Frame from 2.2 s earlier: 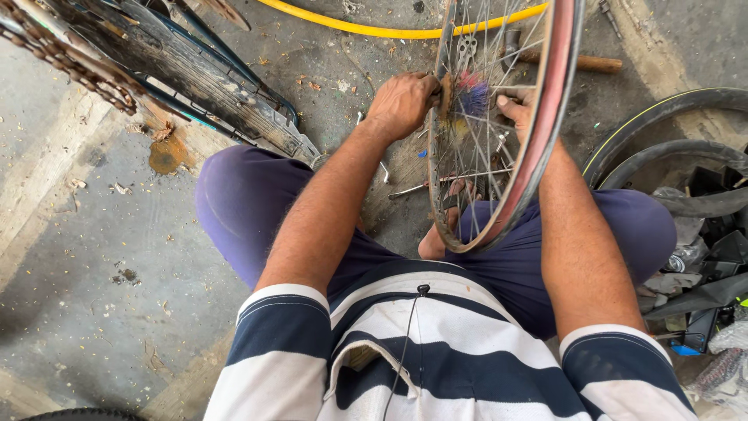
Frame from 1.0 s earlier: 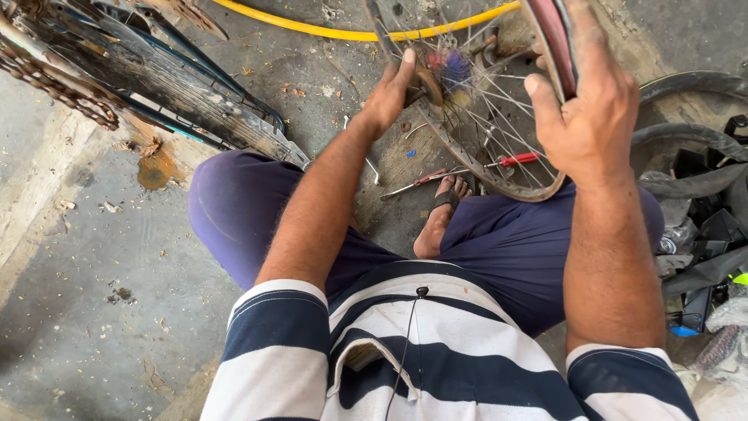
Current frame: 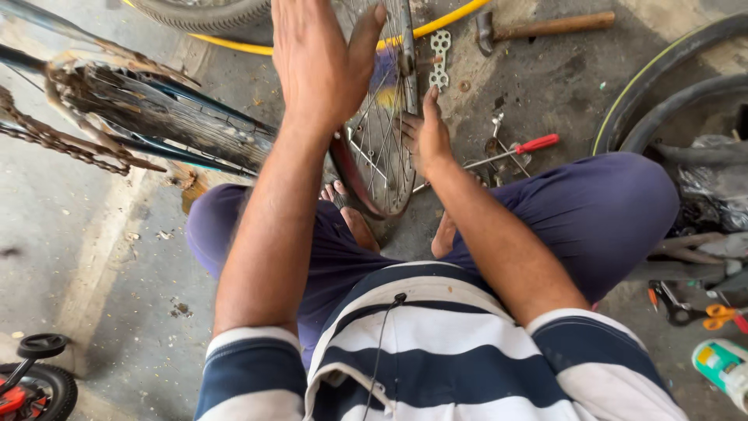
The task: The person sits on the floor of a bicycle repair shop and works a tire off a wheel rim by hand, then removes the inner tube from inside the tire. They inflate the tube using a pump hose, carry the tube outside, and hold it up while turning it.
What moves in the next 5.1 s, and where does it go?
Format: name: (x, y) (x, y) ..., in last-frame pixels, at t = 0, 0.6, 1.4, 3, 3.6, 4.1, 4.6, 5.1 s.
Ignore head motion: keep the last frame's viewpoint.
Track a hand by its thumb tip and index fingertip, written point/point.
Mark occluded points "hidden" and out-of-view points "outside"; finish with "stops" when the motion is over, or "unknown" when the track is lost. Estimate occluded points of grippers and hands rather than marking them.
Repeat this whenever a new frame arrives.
spoked bicycle wheel with red rim tape: (380, 72) (396, 62) (393, 77) hidden hidden (416, 50) (398, 62) (359, 65)
grey cloth rag: hidden hidden hidden hidden hidden hidden outside (426, 63)
right hand: (436, 86)/(423, 92) (461, 56)/(415, 55) (460, 59)/(418, 62) (594, 257)/(609, 263) (705, 213)/outside unknown

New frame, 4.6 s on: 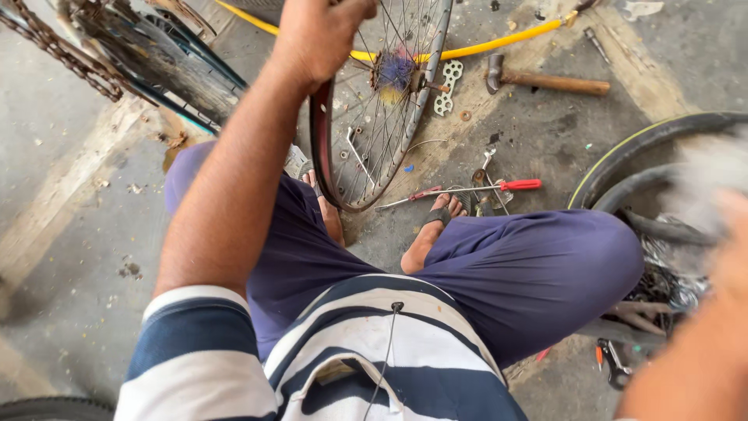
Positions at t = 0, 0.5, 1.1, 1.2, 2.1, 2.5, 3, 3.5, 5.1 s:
spoked bicycle wheel with red rim tape: (393, 75) (355, 63) (359, 82) (359, 81) (395, 77) (393, 49) (363, 69) (381, 83) (409, 82)
grey cloth rag: (713, 181) (416, 85) (451, 95) (412, 116) (467, 98) (446, 93) (437, 67) (410, 138) (474, 156)
left hand: (368, 7)/(364, 9) (383, 23)/(362, 0) (401, 25)/(385, 22) (399, 21)/(385, 18) (395, 104)/(380, 40) (403, 86)/outside (367, 39)/(347, 10) (389, 59)/(375, 3) outside
right hand: (669, 212)/(701, 177) (410, 106)/(421, 74) (494, 50)/(496, 61) (434, 83)/(445, 74) (505, 54)/(488, 51) (448, 89)/(449, 86) (400, 108)/(403, 92) (425, 97)/(422, 92) (508, 112)/(522, 86)

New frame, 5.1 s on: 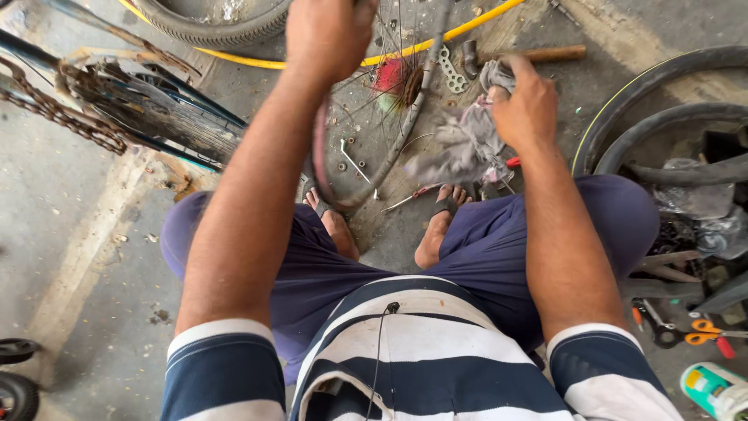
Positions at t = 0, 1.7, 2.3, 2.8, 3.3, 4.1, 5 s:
spoked bicycle wheel with red rim tape: (392, 80) hidden (388, 87) (406, 95) (414, 96) (392, 96) (391, 96)
grey cloth rag: (470, 138) (446, 156) stops
right hand: (495, 88)/(503, 61) (429, 104)/(428, 52) (423, 85)/(423, 68) (432, 95)/(430, 77) (431, 101)/(434, 64) (435, 86)/(440, 79) (416, 92)/(425, 84)

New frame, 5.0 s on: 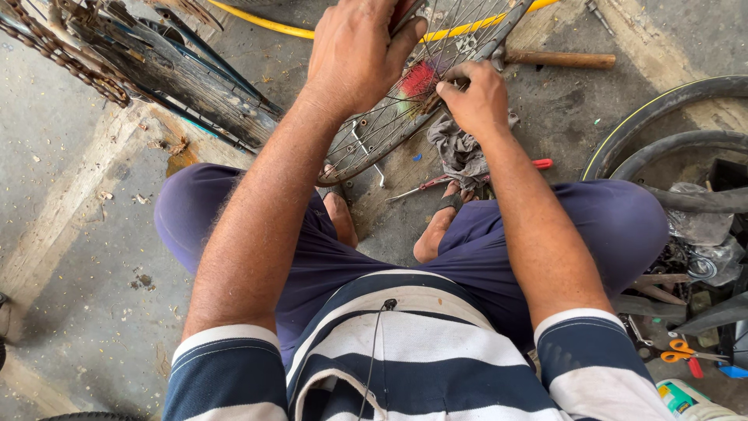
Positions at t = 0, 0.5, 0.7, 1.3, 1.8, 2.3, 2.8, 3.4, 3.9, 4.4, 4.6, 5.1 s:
spoked bicycle wheel with red rim tape: (417, 82) (419, 83) (418, 82) (416, 89) (417, 88) (439, 78) (465, 65) (474, 64) (490, 77) (478, 90) stops
left hand: (421, 29)/(402, 4) (425, 33)/(410, 1) (423, 34)/outside (411, 45)/(397, 3) (419, 40)/(405, 2) (459, 37)/outside (500, 31)/outside (505, 22)/outside (521, 2)/outside (464, 87)/(466, 67) (465, 85)/(470, 68) (465, 87)/(466, 79)
right hand: (438, 81)/(449, 73) (498, 73)/(502, 58) (474, 75)/(482, 59) (458, 99)/(468, 34) (460, 83)/(466, 49) (428, 110)/(430, 87) (433, 105)/(435, 82) (420, 110)/(427, 71) (507, 40)/outside (546, 64)/(550, 10) (540, 73)/(538, 17) (513, 64)/(521, 18)

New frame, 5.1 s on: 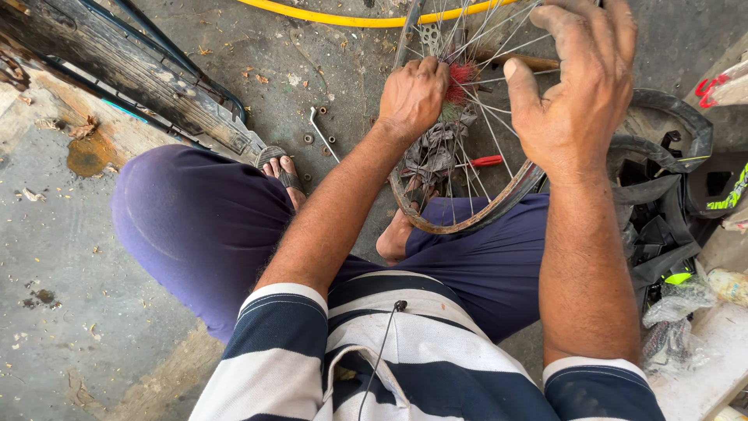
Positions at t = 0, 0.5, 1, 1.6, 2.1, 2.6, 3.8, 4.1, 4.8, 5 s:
spoked bicycle wheel with red rim tape: (462, 84) (459, 85) (463, 85) (461, 83) (461, 86) (456, 78) (457, 80) (464, 80) (437, 78) (439, 69)
left hand: (439, 82)/(439, 74) (411, 57)/(409, 25) (433, 94)/(443, 65) (420, 156)/(450, 114) (443, 118)/(421, 107) (449, 132)/(446, 103) (416, 89)/(399, 89) (400, 55)/(386, 59) (408, 82)/(403, 26) (407, 102)/(413, 62)
right hand: (520, 73)/(537, 28) (532, 78)/(553, 33) (539, 84)/(554, 38) (553, 78)/(573, 37) (554, 73)/(583, 41) (542, 59)/(562, 18) (546, 60)/(556, 20) (536, 50)/(550, 22) (472, 59)/(493, 40) (473, 50)/(450, 32)

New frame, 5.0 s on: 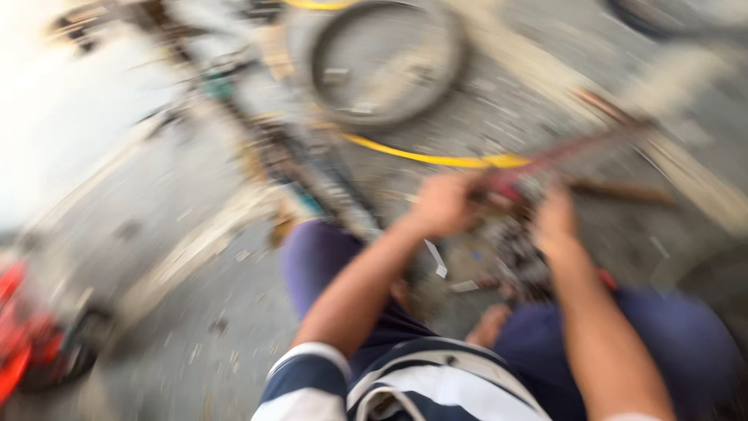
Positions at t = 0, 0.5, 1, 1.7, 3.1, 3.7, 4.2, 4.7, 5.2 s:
spoked bicycle wheel with red rim tape: (514, 187) (532, 181) (532, 203) (538, 178) (506, 186) (504, 183) (514, 195) (525, 195) (504, 192)
left hand: (483, 206)/(488, 181) (525, 211)/(527, 163) (500, 243)/(513, 210) (506, 239)/(508, 191) (475, 221)/(464, 198) (471, 221)/(462, 199) (472, 202)/(479, 190) (522, 223)/(504, 216) (477, 188)/(470, 190)
right hand: (545, 174)/(528, 165) (565, 151)/(555, 138) (581, 158)/(554, 153) (567, 172)/(543, 176) (552, 182)/(545, 186) (539, 195)/(546, 189) (552, 208)/(569, 165) (590, 224)/(575, 211) (582, 223)/(575, 215)

